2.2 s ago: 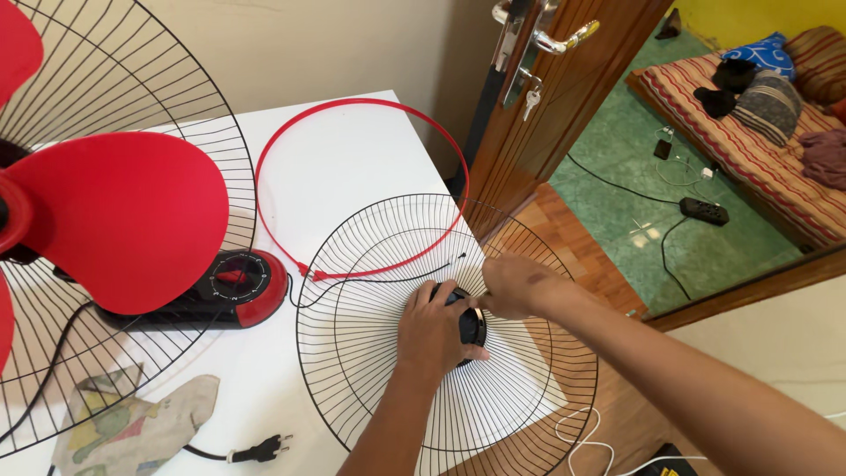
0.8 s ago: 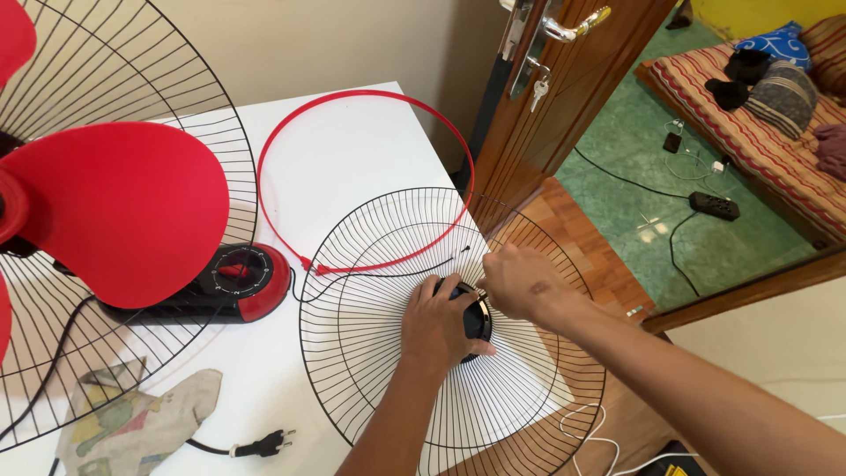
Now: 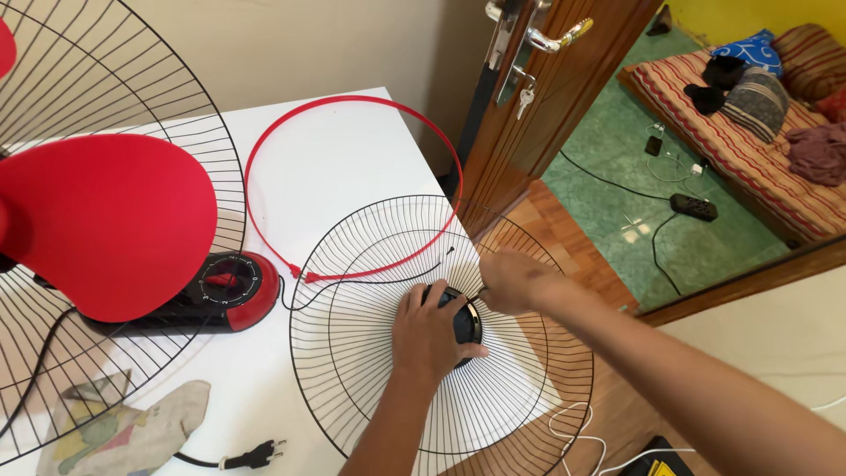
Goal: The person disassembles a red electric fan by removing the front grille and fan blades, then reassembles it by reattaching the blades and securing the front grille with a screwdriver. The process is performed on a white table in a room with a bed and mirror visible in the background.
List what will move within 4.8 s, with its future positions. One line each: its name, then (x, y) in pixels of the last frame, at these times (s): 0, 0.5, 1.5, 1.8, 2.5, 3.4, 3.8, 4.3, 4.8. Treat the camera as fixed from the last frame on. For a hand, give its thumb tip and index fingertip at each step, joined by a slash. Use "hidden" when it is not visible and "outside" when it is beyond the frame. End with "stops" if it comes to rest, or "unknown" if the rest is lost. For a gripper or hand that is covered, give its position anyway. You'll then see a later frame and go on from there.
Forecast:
black wire front fan grille: (443, 329) (442, 327) (441, 326) (443, 329) (453, 336) stops
small black-handled screwdriver: (481, 292) (476, 293) (469, 290) (470, 292) (514, 270) (522, 313) (519, 311) (508, 312) (509, 307)
left hand: (485, 361)/(461, 301) (488, 359)/(460, 302) (488, 352)/(457, 297) (489, 355)/(458, 297) (487, 349)/(453, 291) (494, 371)/(477, 309) stops
right hand: (482, 301)/(497, 288) (478, 289)/(487, 272) (471, 280)/(482, 274) (475, 292)/(487, 281) (512, 258)/(523, 260) (514, 318)/(514, 313) (509, 320)/(507, 312) (497, 305)/(509, 295) (499, 308)/(499, 283)

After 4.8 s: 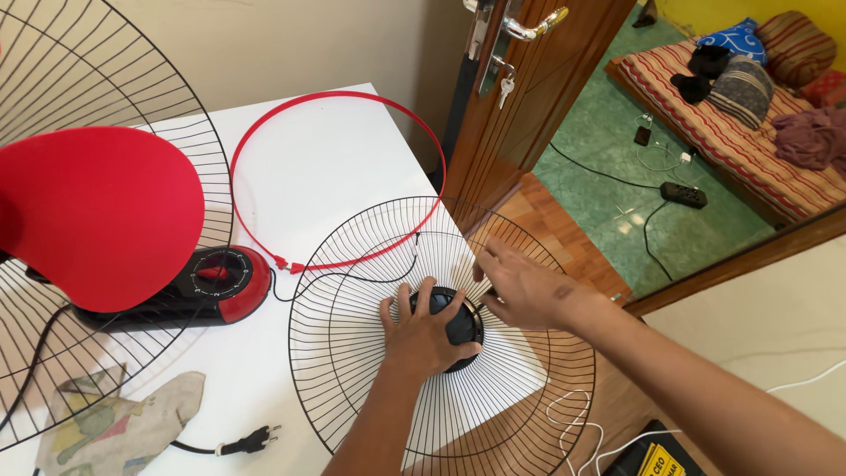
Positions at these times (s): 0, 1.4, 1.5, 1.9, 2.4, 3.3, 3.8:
right hand: (479, 297)/(478, 273) (474, 295)/(483, 275) (480, 310)/(482, 298) (482, 307)/(479, 290) (484, 289)/(510, 295) (492, 308)/(508, 304) (481, 282)/(503, 287)

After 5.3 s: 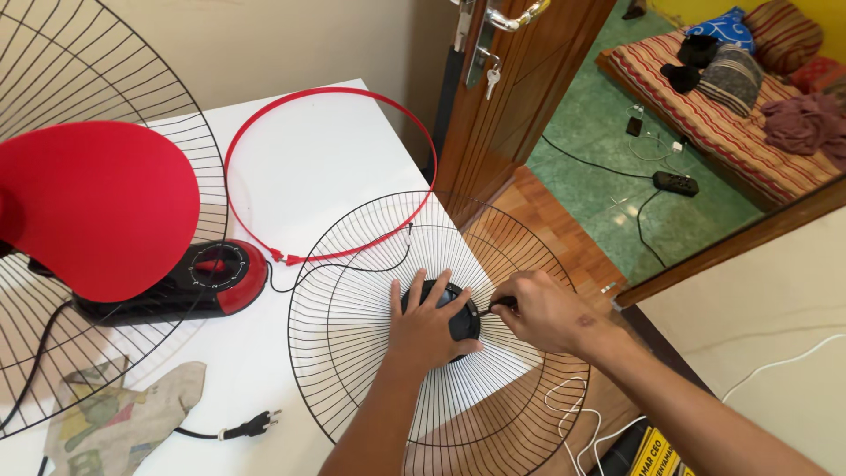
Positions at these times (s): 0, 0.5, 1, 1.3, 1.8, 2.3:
small black-handled screwdriver: (502, 304) (503, 302) (503, 301) (503, 300) (484, 303) (473, 297)
right hand: (498, 311)/(494, 302) (497, 310)/(495, 300) (497, 309)/(495, 299) (498, 309)/(494, 298) (478, 296)/(507, 298) (477, 293)/(486, 287)

